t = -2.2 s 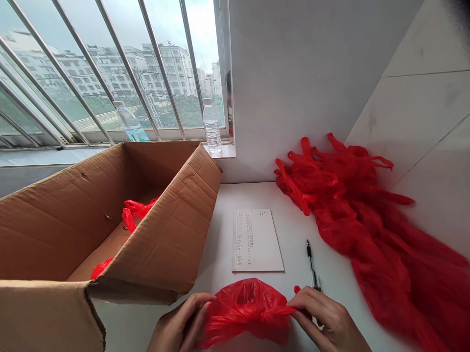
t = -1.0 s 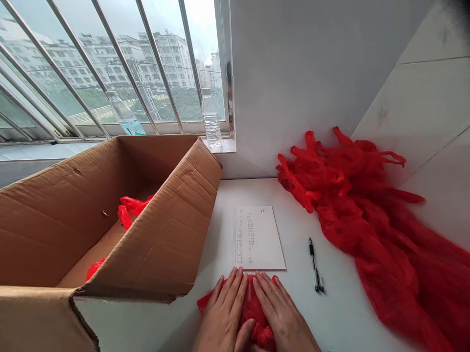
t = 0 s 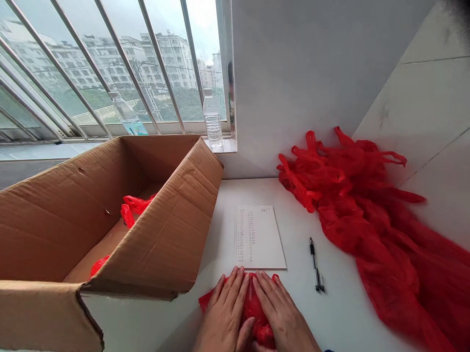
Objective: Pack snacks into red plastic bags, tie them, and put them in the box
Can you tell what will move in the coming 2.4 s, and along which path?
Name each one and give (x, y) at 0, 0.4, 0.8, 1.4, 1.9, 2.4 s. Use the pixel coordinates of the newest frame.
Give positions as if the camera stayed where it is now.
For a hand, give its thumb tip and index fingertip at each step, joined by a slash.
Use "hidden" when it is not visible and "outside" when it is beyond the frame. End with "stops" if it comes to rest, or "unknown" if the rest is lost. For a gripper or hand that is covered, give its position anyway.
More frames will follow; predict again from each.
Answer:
red plastic snack bag: (251, 311) (251, 310) (251, 310) (251, 310) (252, 310) (248, 301)
right hand: (262, 329)/(252, 281) (265, 330)/(253, 281) (263, 330)/(252, 282) (264, 329)/(254, 281) (264, 329)/(251, 282) (255, 308)/(249, 285)

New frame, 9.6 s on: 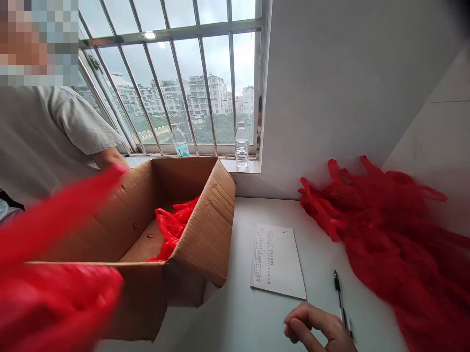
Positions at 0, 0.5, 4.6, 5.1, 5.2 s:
red plastic snack bag: hidden hidden (390, 192) (377, 223) (363, 247)

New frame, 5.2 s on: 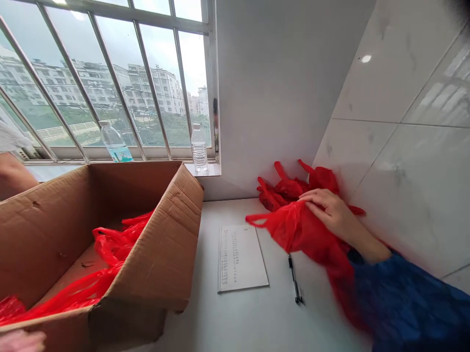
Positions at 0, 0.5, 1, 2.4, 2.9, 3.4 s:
red plastic snack bag: (303, 233) (246, 324) (252, 327) (255, 319) (265, 315) (261, 325)
right hand: (305, 203)/(297, 204) (271, 297)/(257, 300) (276, 309)/(273, 315) (288, 295)/(281, 294) outside outside/(271, 320)

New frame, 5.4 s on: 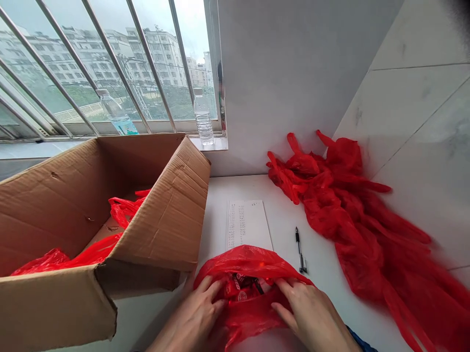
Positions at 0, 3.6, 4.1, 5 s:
left hand: (231, 324)/(234, 309) (215, 260)/(224, 263) (250, 265)/(249, 261) (244, 267)/(250, 251)
right hand: (284, 302)/(276, 292) (299, 261)/(294, 267) (244, 284)/(259, 229) (263, 268)/(269, 275)

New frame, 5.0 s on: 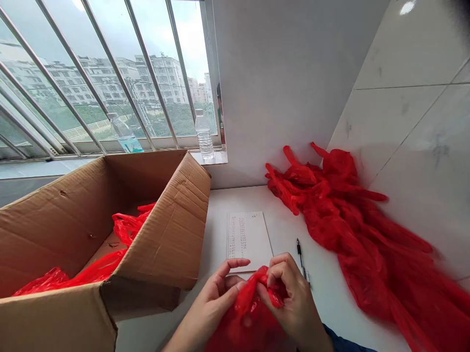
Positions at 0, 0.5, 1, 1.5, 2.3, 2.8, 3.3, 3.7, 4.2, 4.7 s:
red plastic snack bag: (248, 315) (253, 310) (256, 316) (252, 313) (249, 315) (250, 313) (250, 310) (250, 305) (255, 312) (256, 313)
left hand: (246, 283)/(251, 266) (220, 290)/(223, 289) (228, 317)/(227, 281) (218, 288)/(232, 290) (252, 332)/(247, 286) (252, 332)/(250, 293) (246, 321)/(252, 286) (239, 316)/(252, 281) (226, 320)/(229, 281) (245, 305)/(249, 293)
right hand: (264, 283)/(271, 290) (297, 293)/(311, 317) outside/(274, 266) (301, 331)/(277, 278) (248, 331)/(247, 282) (251, 327)/(249, 286) (250, 318)/(250, 282) (248, 312)/(251, 278) (298, 306)/(291, 282) outside/(276, 304)

